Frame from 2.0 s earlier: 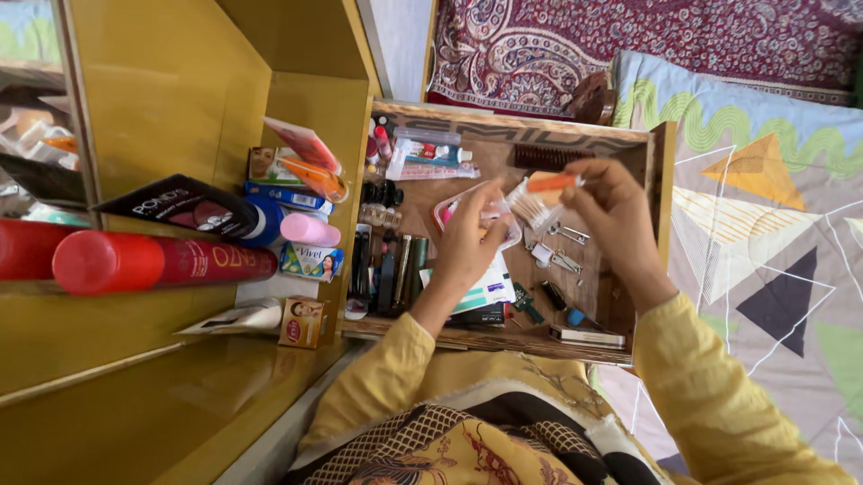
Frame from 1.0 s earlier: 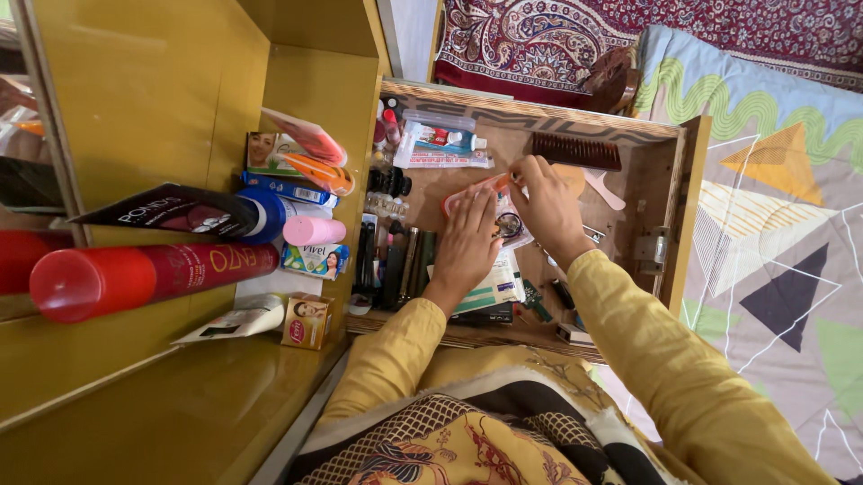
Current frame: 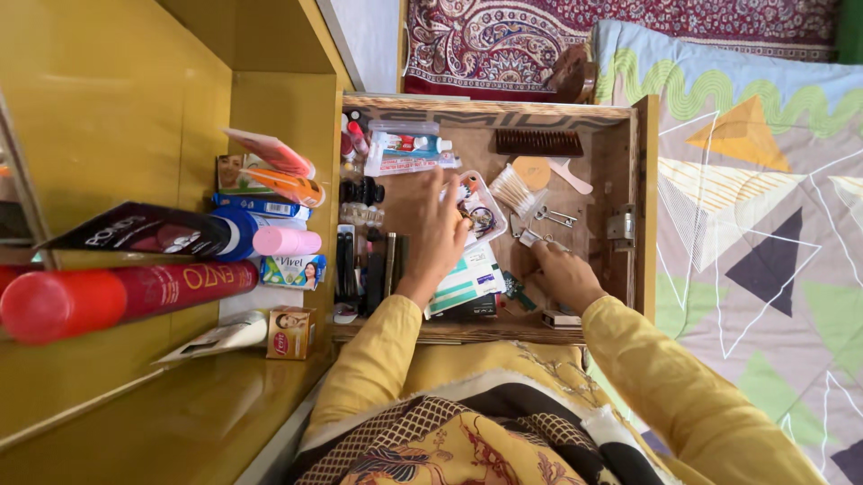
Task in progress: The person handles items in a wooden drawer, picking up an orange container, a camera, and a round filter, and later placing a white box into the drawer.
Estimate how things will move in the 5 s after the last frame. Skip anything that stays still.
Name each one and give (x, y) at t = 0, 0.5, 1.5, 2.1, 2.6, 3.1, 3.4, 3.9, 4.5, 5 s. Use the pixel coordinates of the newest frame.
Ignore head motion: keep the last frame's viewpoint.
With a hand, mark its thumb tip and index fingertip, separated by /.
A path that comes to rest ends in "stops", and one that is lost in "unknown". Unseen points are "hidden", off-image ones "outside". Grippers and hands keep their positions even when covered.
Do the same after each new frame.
clear plastic tub of accessories: (477, 209) (452, 221) (437, 223) (437, 216) (447, 220) (460, 212) stops
left hand: (466, 220)/(453, 176) (432, 236)/(419, 206) (454, 241)/(432, 216) (443, 235)/(426, 214) (426, 227)/(412, 201) (427, 234)/(420, 212) (443, 242)/(439, 221) (441, 246)/(440, 228) stops
right hand: (533, 276)/(540, 253) (462, 207)/(467, 189) (412, 209)/(417, 199) (427, 197)/(425, 189) (457, 205)/(439, 193) (531, 276)/(528, 270) (526, 282)/(528, 271) (547, 280)/(539, 270) (507, 303)/(508, 291) (543, 249)/(550, 236)

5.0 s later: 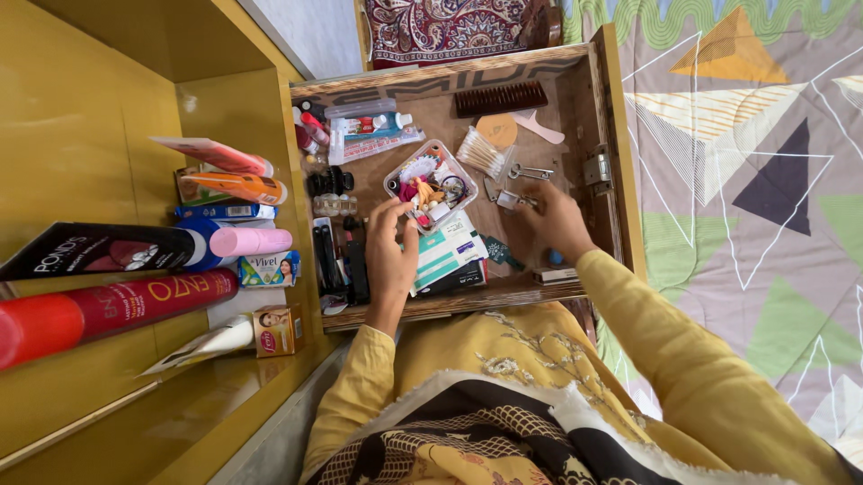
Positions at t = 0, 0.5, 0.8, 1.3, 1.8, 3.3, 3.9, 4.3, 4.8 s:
small white square trinket: (507, 199) (458, 186) (449, 194) (454, 185) stops
left hand: (410, 221)/(409, 203) (404, 227)/(401, 212) (401, 229)/(398, 216) (400, 229)/(398, 215) (401, 231)/(398, 219) (421, 207)/(416, 207) (404, 227)/(400, 227) (401, 229)/(399, 229) (397, 230)/(395, 229)
right hand: (522, 209)/(528, 194) (467, 186)/(470, 178) (454, 176)/(448, 174) (509, 195)/(510, 193) (512, 216)/(519, 197) (501, 188)/(517, 189) (503, 192)/(512, 190) (477, 188)/(482, 183) (452, 176)/(458, 172)

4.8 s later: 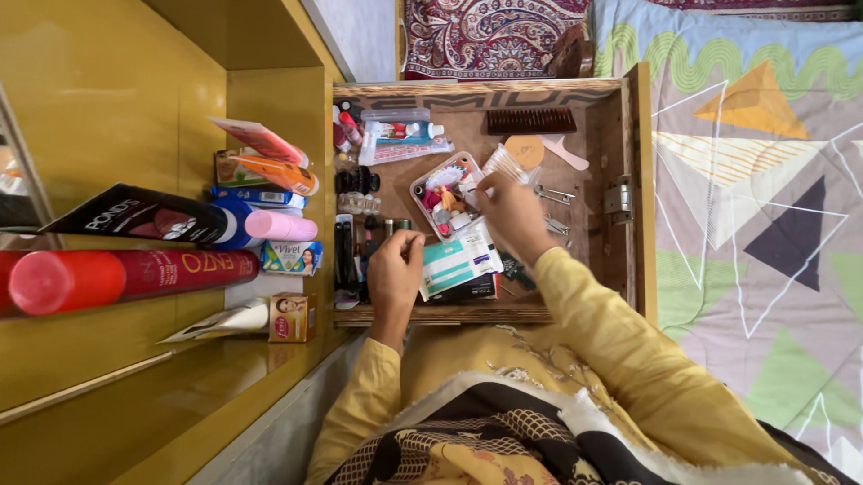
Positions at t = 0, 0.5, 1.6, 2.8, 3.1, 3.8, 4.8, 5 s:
left hand: (420, 238)/(417, 237) (438, 233)/(435, 230) (474, 244)/(484, 241) (419, 235)/(428, 230) (430, 220)/(438, 213) (439, 206)/(442, 199) (422, 233)/(431, 230) (455, 239)/(457, 228)
right hand: (478, 192)/(483, 189) (580, 186)/(581, 179) (531, 214)/(533, 203) (545, 215)/(556, 210) (488, 205)/(497, 199) (570, 191)/(574, 186) (562, 204)/(571, 195) (566, 209)/(573, 203)

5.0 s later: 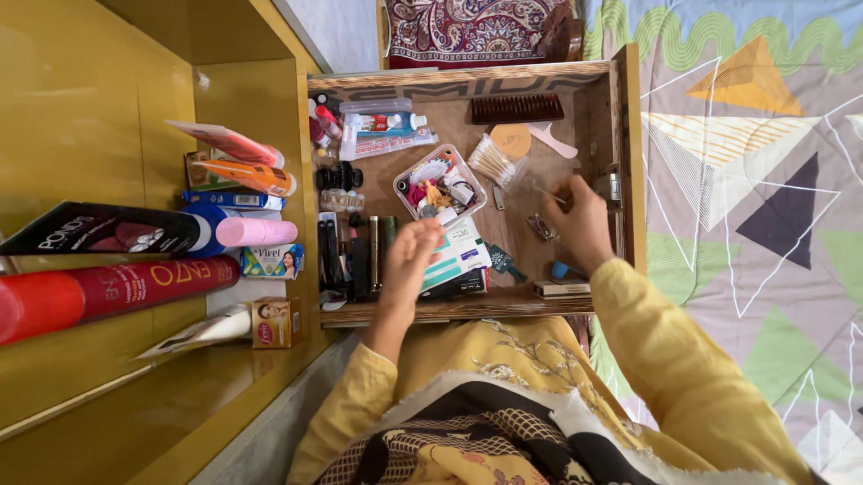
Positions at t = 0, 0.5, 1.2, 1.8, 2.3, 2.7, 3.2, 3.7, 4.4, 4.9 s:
metal keys on a ring: (547, 193) (505, 207) hidden hidden hidden hidden hidden hidden hidden hidden
left hand: (434, 235)/(437, 223) (463, 219)/(461, 197) (438, 230)/(441, 219) (462, 216)/(463, 201) (435, 196)/(434, 171) (432, 215)/(421, 195) (417, 228)/(408, 212) (424, 230)/(418, 213) (423, 239)/(418, 221) (411, 242)/(405, 225)
right hand: (548, 199)/(555, 192) (517, 221)/(518, 212) (509, 209)/(507, 191) (472, 252)/(467, 231) (594, 185)/(594, 177) (576, 186)/(579, 170) (564, 187)/(567, 176) (560, 228)/(572, 219) (528, 220)/(527, 220) (508, 158)/(507, 157)

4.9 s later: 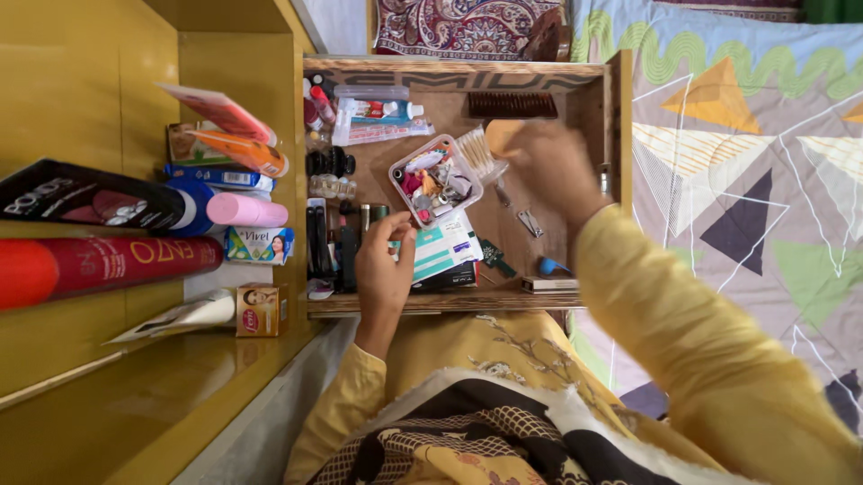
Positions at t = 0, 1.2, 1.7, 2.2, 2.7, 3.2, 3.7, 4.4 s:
left hand: (411, 234)/(405, 216) (421, 236)/(416, 218) (411, 239)/(407, 221) (411, 238)/(406, 222) (409, 244)/(404, 226) (414, 244)/(411, 226) (432, 240)/(428, 224) (444, 204)/(435, 193)
right hand: (510, 155)/(508, 154) (529, 195)/(544, 192) (533, 193)/(546, 189) (508, 178)/(515, 178) (525, 177)/(521, 171) (501, 180)/(507, 176) (532, 190)/(531, 190) (509, 210)/(525, 199)

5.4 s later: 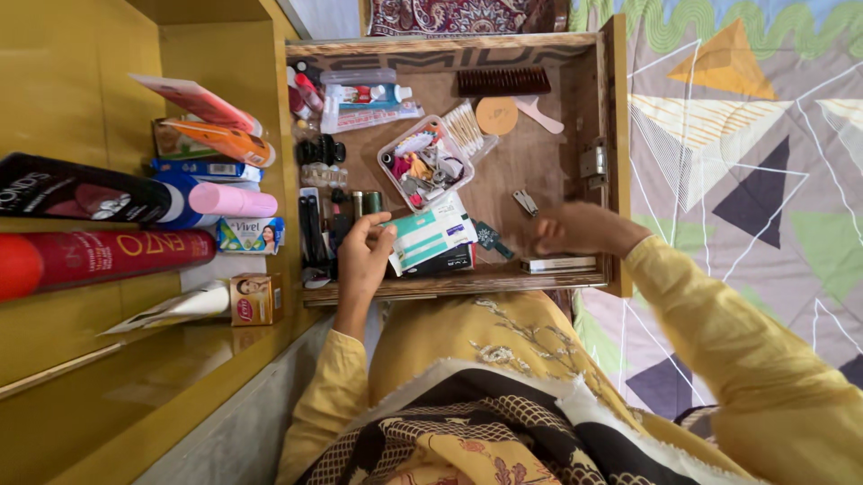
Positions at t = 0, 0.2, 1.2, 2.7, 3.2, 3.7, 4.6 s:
clear plastic tub of accessories: (425, 162) (425, 162) (425, 162) (428, 158) (394, 98) (383, 108) (389, 116)
white and teal packet: (431, 232) (431, 232) (431, 232) (431, 232) (425, 232) (415, 227) (427, 200)
small blue tool: (547, 245) (547, 245) (417, 171) (429, 148) (389, 83) (375, 95) (383, 103)
left hand: (393, 230)/(388, 218) (397, 227)/(394, 215) (423, 181)/(416, 165) (401, 181)/(393, 184) (367, 140)/(363, 146) (358, 150)/(355, 156) (366, 157)/(363, 165)
right hand: (541, 248)/(539, 238) (550, 245)/(545, 231) (434, 181)/(412, 154) (513, 212)/(503, 196) (460, 223)/(459, 197) (447, 239)/(423, 210) (473, 211)/(463, 188)

